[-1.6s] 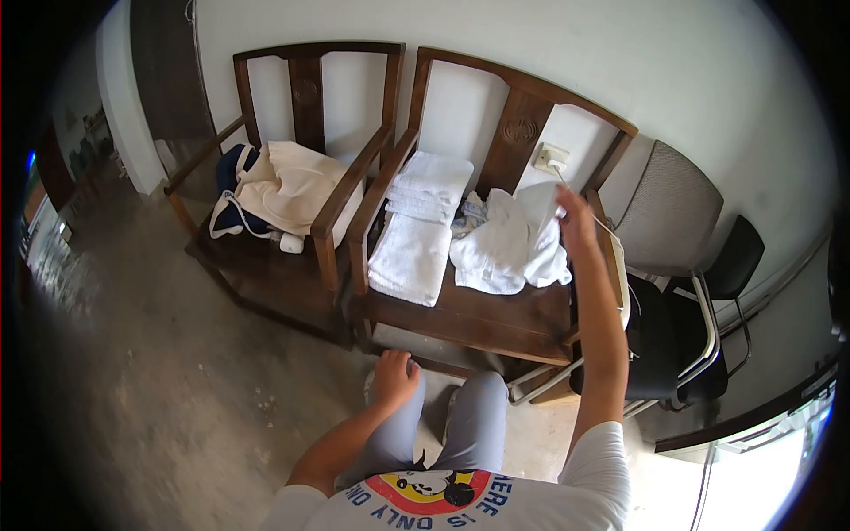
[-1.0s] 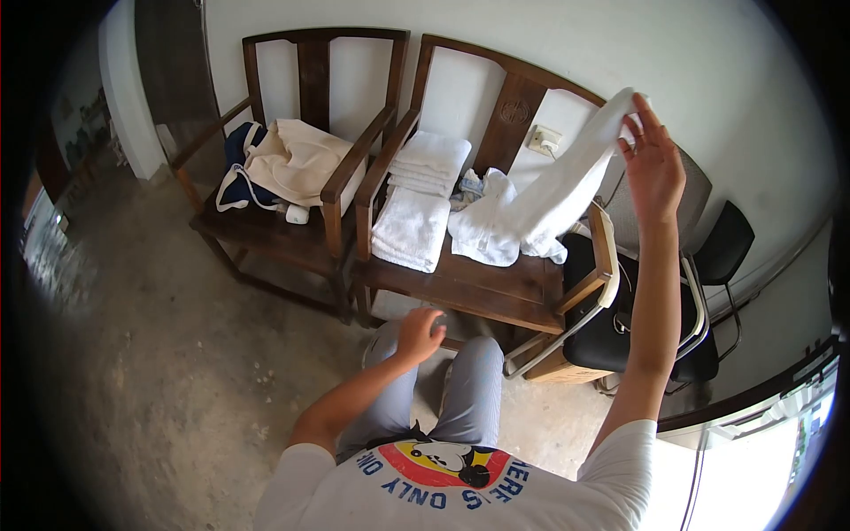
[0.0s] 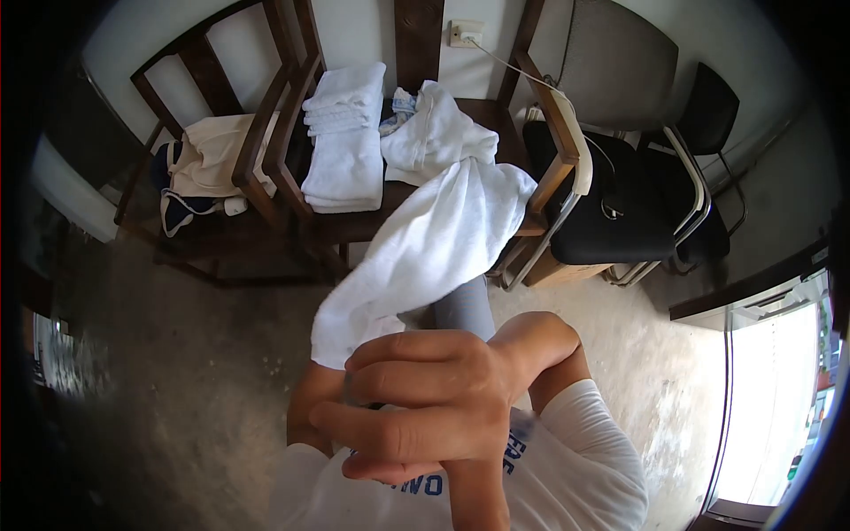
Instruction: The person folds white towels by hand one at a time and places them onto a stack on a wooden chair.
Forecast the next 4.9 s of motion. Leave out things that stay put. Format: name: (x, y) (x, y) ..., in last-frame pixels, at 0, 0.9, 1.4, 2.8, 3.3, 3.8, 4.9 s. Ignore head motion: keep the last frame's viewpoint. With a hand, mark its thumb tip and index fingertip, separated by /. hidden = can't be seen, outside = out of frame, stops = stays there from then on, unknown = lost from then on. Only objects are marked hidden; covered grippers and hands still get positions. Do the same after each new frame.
white towel: (428, 246) (422, 253) (422, 204) (398, 299) (429, 298) (420, 308) (421, 305)
left hand: (383, 297)/(404, 277) (379, 332)/(381, 291) (347, 294)/(350, 262) (314, 332)/(299, 323) (309, 323)/(331, 316) (308, 320)/(313, 311) (336, 345)/(344, 345)
right hand: (365, 413)/(367, 460) (424, 182)/(445, 194) (527, 113)/(515, 116) (504, 302)/(491, 302) (620, 261)/(605, 247) (636, 291)/(622, 284) (612, 272)/(610, 275)

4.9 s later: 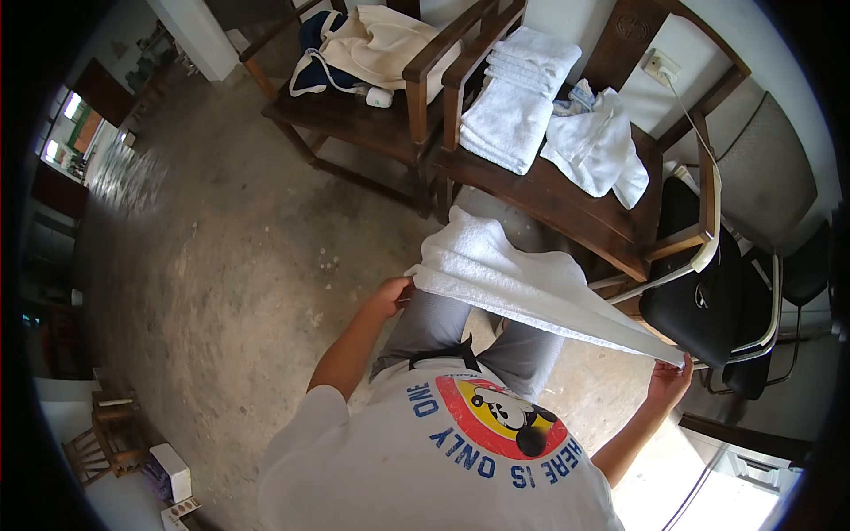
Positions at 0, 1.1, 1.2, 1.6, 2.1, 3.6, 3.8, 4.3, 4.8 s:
white towel: (521, 284) (560, 258) (566, 246) (515, 288) (508, 304) (513, 262) (512, 261) (516, 266) (457, 278)
left hand: (411, 276)/(418, 279) (353, 154)/(360, 154) (322, 141)/(335, 135) (315, 238)/(325, 228) (339, 217)/(343, 210) (519, 294)/(526, 275) (511, 295)/(519, 278) (510, 299)/(521, 290) (383, 289)/(389, 281)
right hand: (687, 352)/(684, 354) (743, 339)/(744, 337) (752, 366)/(757, 356) (686, 391)/(688, 383) (668, 360)/(675, 358) (520, 303)/(527, 286) (523, 303)/(524, 291) (544, 309)/(562, 294) (540, 298)/(551, 271)

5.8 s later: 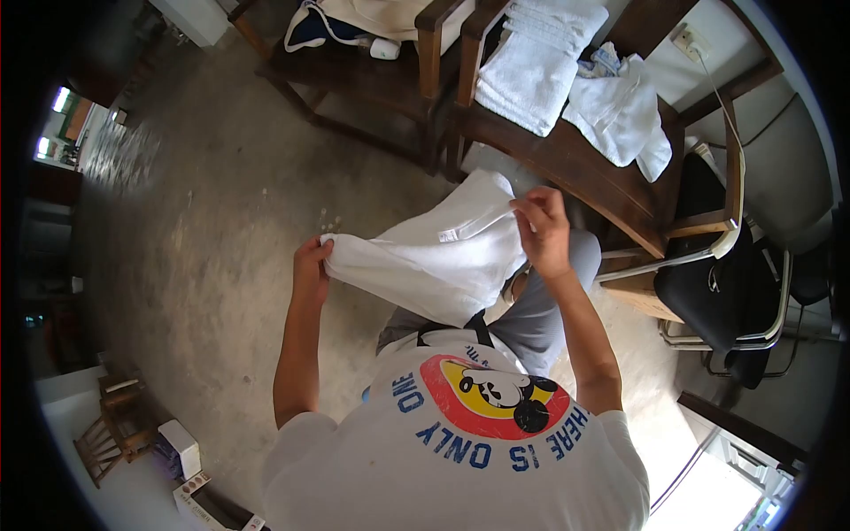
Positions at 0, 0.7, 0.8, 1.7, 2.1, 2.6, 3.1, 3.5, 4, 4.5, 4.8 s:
white towel: (445, 255) (449, 255) (448, 254) (436, 244) (531, 238) (575, 225) (591, 175) (585, 202) (625, 165) (518, 270) (513, 287)
left hand: (330, 242)/(335, 236) (334, 230)/(338, 226) (333, 230)/(337, 225) (296, 167)/(299, 151) (318, 100)/(324, 81) (337, 63)/(347, 45) (419, 48)/(427, 29) (430, 64)/(444, 46) (456, 48)/(472, 32) (404, 293)/(418, 288) (389, 318)/(403, 316)
right hand: (519, 216)/(514, 208) (494, 297)/(495, 281) (493, 295)/(495, 280) (581, 256)/(595, 252) (655, 304)/(682, 293) (694, 292)/(712, 273) (720, 245)/(735, 247) (695, 261)/(699, 249) (731, 262)/(743, 244) (570, 365)/(570, 362) (565, 391)/(563, 385)

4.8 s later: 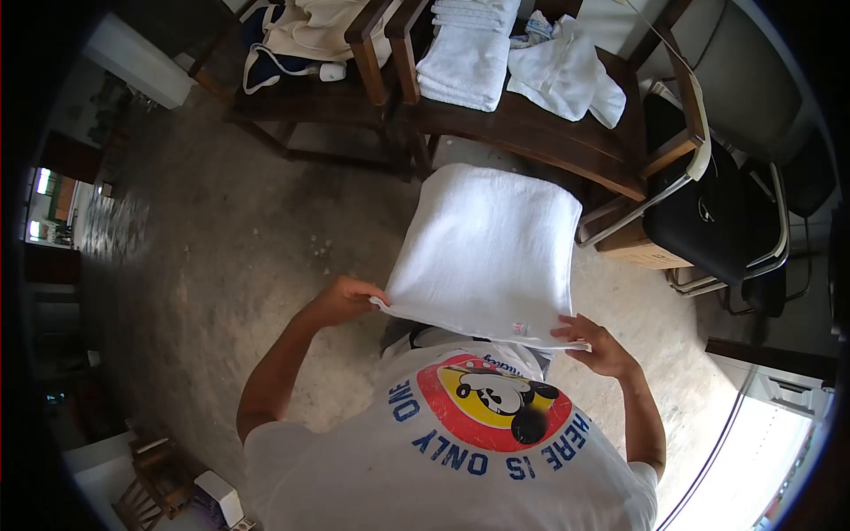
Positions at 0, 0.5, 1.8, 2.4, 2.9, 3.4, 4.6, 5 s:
white towel: (487, 252) (489, 234) (493, 217) (494, 218) (495, 227) (494, 225) (497, 178) (500, 191)
left hand: (375, 309)/(387, 303) (385, 212)/(391, 202) (409, 211)/(397, 185) (463, 220)/(455, 185) (419, 213)/(418, 214) (430, 212)/(425, 201) (500, 183)/(496, 165) (493, 189)/(494, 162)
right hand: (569, 349)/(565, 342) (593, 252)/(594, 252) (573, 226)/(588, 201) (530, 240)/(542, 207) (564, 247)/(567, 246) (568, 246)/(562, 233) (494, 212)/(501, 163) (526, 200)/(526, 159)

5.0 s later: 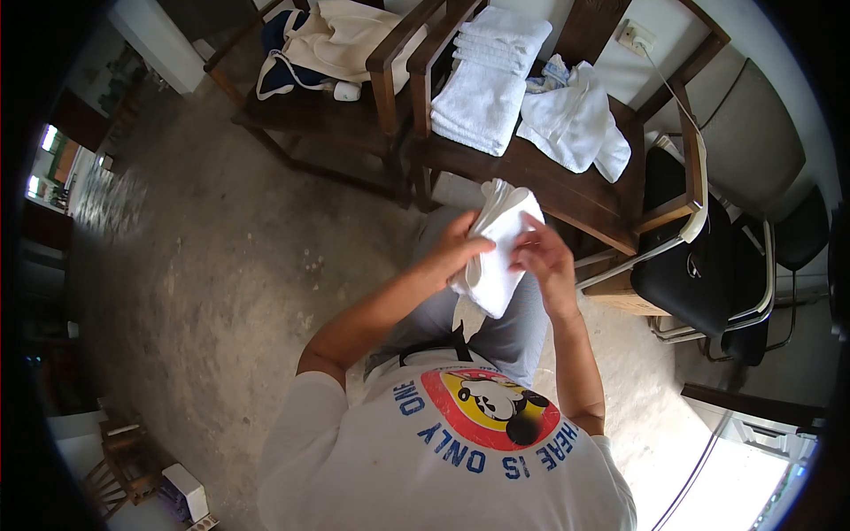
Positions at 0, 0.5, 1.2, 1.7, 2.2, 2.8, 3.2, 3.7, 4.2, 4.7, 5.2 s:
white towel: (499, 247) (499, 234) (503, 59) (481, 84) (483, 91) stops
white towel: (570, 121) (570, 121) (570, 121) (570, 121) (570, 121) (570, 121) (576, 112) (570, 118) (662, 80) (616, 256) (586, 303)
left hand: (494, 246)/(497, 217) (463, 225)/(477, 214) (472, 223)/(462, 204) (472, 222)/(465, 205) (472, 223)/(465, 205) (478, 223)/(473, 207) (482, 225)/(477, 208) (490, 229)/(482, 220) (519, 226)/(510, 193) (489, 175)/(527, 185) (514, 157)/(523, 162)
right hand: (523, 259)/(528, 217) (521, 258)/(514, 239) (522, 83)/(512, 80) (499, 94)/(495, 91) (518, 93)/(539, 78) (462, 96)/(468, 79) (559, 138)/(574, 138) (602, 91)/(595, 91) unknown

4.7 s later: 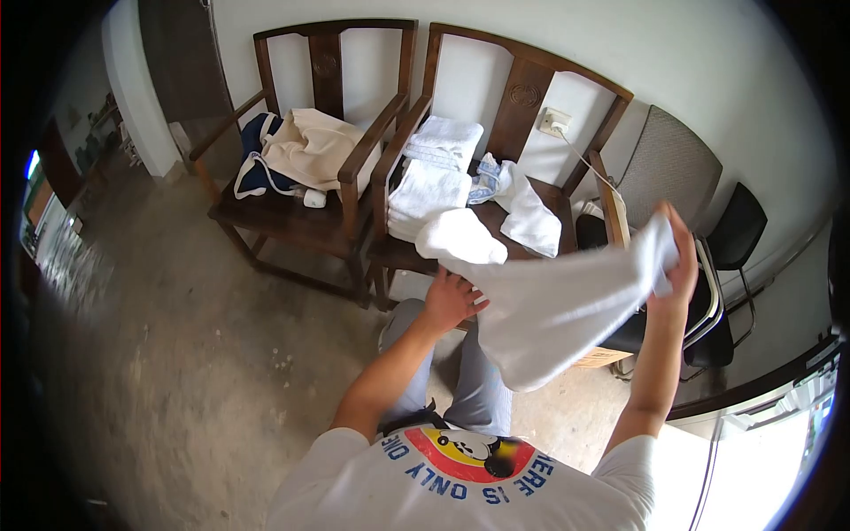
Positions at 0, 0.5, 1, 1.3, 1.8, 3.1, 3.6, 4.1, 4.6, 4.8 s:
white towel: (547, 303) (536, 348) (511, 271) (462, 336) (434, 366) (481, 346) (479, 349) (416, 361) (478, 310) (488, 304)
left hand: (441, 264)/(472, 268) (460, 249)/(467, 252) (349, 200)/(356, 192) (300, 318)/(310, 315) (264, 361)/(271, 358) (450, 346)/(456, 348) (449, 355)/(439, 358) (379, 342)/(386, 338) (469, 274)/(471, 278) (496, 279)/(500, 279)
right hand: (680, 223)/(658, 212) (662, 346)/(652, 353) (704, 358)/(699, 354) (632, 401)/(629, 405) (607, 426)/(605, 429) (463, 338)/(467, 321) (463, 354)/(472, 346) (445, 384)/(453, 377) (521, 340)/(518, 330) (503, 342)/(502, 321)

